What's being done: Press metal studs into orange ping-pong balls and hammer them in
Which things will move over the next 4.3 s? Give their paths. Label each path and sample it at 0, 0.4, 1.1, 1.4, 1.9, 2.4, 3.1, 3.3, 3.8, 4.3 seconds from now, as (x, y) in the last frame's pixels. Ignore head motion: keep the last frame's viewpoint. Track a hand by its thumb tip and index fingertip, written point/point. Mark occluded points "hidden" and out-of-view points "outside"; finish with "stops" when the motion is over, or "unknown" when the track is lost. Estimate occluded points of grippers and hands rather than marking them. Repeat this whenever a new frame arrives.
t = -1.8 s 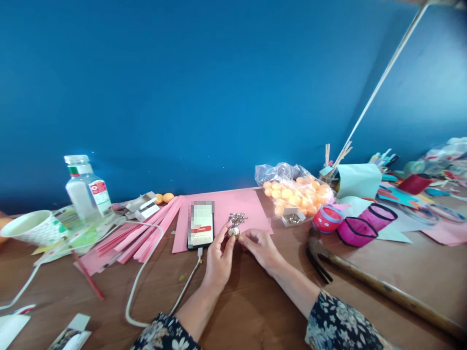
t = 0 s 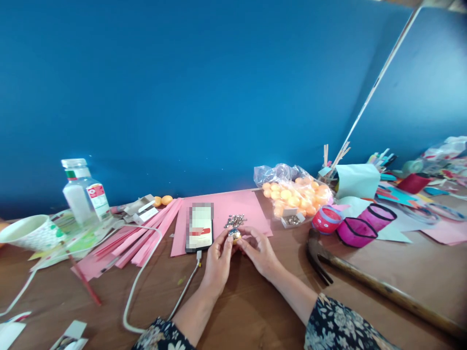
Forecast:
orange ping-pong ball with metal studs: (234, 235) (234, 237) (233, 238) (235, 239) (239, 242) (240, 244) (241, 245) (241, 246) (239, 242) (237, 241)
claw hammer with wooden handle: (360, 279) (360, 279) (360, 279) (359, 285) (300, 290) (294, 289) (297, 289) (293, 288) (295, 286) (290, 288)
left hand: (231, 237)/(231, 227) (235, 237)/(233, 226) (241, 243)/(232, 225) (243, 245)/(233, 225) (247, 249)/(240, 230) (247, 250)/(241, 232) (247, 251)/(241, 234) (247, 252)/(242, 234) (246, 248)/(240, 231) (244, 246)/(238, 227)
right hand: (238, 240)/(237, 230) (238, 241)/(237, 230) (358, 278)/(341, 255) (356, 285)/(336, 263) (292, 286)/(293, 300) (281, 281)/(286, 290) (283, 274)/(288, 289) (281, 277)/(287, 290) (284, 276)/(287, 292) (281, 277)/(283, 291)

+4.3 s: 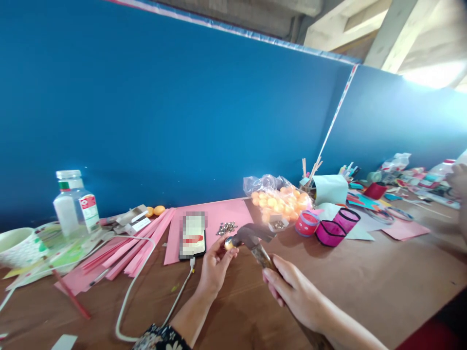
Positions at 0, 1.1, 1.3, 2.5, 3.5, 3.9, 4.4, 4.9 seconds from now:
orange ping-pong ball with metal studs: (230, 244) (227, 242) (228, 241) (228, 241) (243, 255) (240, 253) stops
claw hammer with wooden handle: (275, 278) (276, 276) (278, 275) (311, 277) (324, 270) stops
left hand: (236, 248)/(231, 232) (227, 242)/(224, 228) (224, 241)/(223, 228) (224, 239)/(226, 238) (242, 254)/(244, 243) (238, 250)/(242, 242) (236, 247)/(241, 241) (234, 245)/(240, 240)
right hand: (268, 270)/(270, 283) (270, 266)/(270, 280) (270, 263)/(270, 277) (295, 273)/(290, 265) (269, 242)/(260, 234) (240, 223)/(238, 223) stops

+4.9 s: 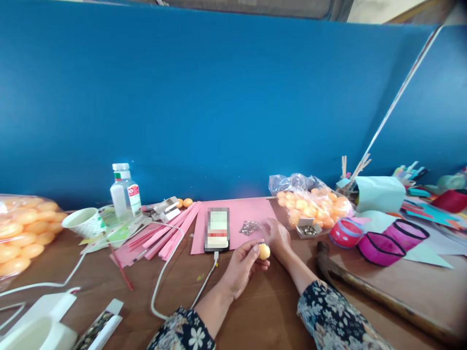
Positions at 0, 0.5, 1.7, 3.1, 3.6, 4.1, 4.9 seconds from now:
orange ping-pong ball with metal studs: (263, 252) (260, 245) (256, 238) stops
left hand: (259, 246)/(264, 241) (254, 243)/(257, 234) (253, 241)/(252, 230) stops
right hand: (263, 226)/(261, 226) (264, 224)/(262, 223) (262, 246)/(262, 248) stops

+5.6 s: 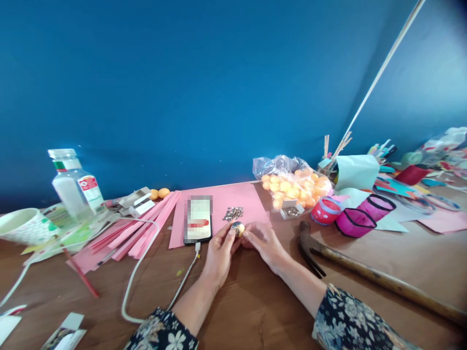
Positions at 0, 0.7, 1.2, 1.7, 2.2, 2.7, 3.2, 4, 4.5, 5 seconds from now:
claw hammer with wooden handle: (350, 264) (350, 264) (350, 264) (350, 264) (350, 264) (341, 285) (297, 286) (303, 275) (300, 277) (295, 278)
left hand: (234, 230)/(235, 219) (231, 227)/(242, 224) (232, 228)/(238, 219) (239, 231)/(239, 219) (236, 230)/(234, 218) (239, 233)/(237, 220) (245, 239)/(242, 224) (243, 237)/(243, 223) (244, 239)/(241, 222) (243, 238)/(243, 229)
right hand: (244, 232)/(246, 234) (244, 233)/(244, 224) (245, 233)/(240, 222) (246, 229)/(243, 221) (343, 265)/(327, 243) (322, 276)/(312, 263) (279, 271)/(279, 266) (282, 257)/(280, 259) (282, 262)/(281, 267) (278, 263)/(275, 266)

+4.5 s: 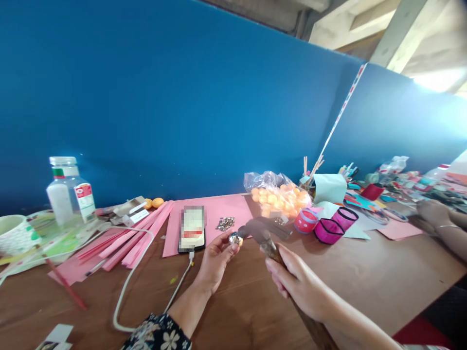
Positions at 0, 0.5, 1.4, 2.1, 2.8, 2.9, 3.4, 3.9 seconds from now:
left hand: (237, 244)/(234, 230) (237, 243)/(236, 236) (231, 237)/(234, 234) (228, 236)/(230, 235) (234, 242)/(231, 235) (233, 242)/(231, 234) (227, 237)/(228, 226) (229, 238)/(230, 226)
right hand: (269, 260)/(269, 265) (266, 261)/(264, 265) (265, 265)/(261, 258) (267, 267)/(263, 258) (263, 265)/(259, 256) (262, 264)/(259, 260) (271, 256)/(267, 254) (272, 256)/(267, 266)

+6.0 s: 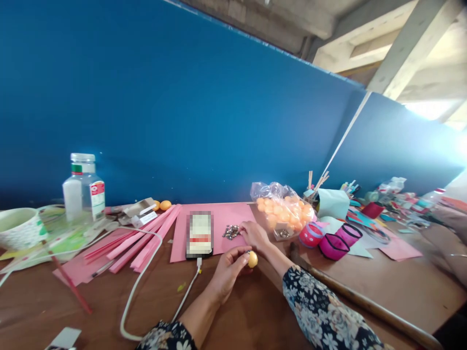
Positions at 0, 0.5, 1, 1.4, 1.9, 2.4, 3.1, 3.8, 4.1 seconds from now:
orange ping-pong ball with metal studs: (251, 259) (251, 258) (249, 255) (243, 250) (243, 247) stops
left hand: (248, 254)/(251, 248) (249, 253)/(252, 248) (246, 249)/(249, 246) (239, 246)/(242, 241) (239, 245)/(238, 238) (242, 247)/(240, 237) stops
right hand: (243, 231)/(239, 232) (244, 229)/(241, 229) (242, 233)/(242, 235) (251, 239)/(251, 238) (255, 242)/(255, 243) (251, 247)/(250, 248) (250, 247)/(248, 251) stops

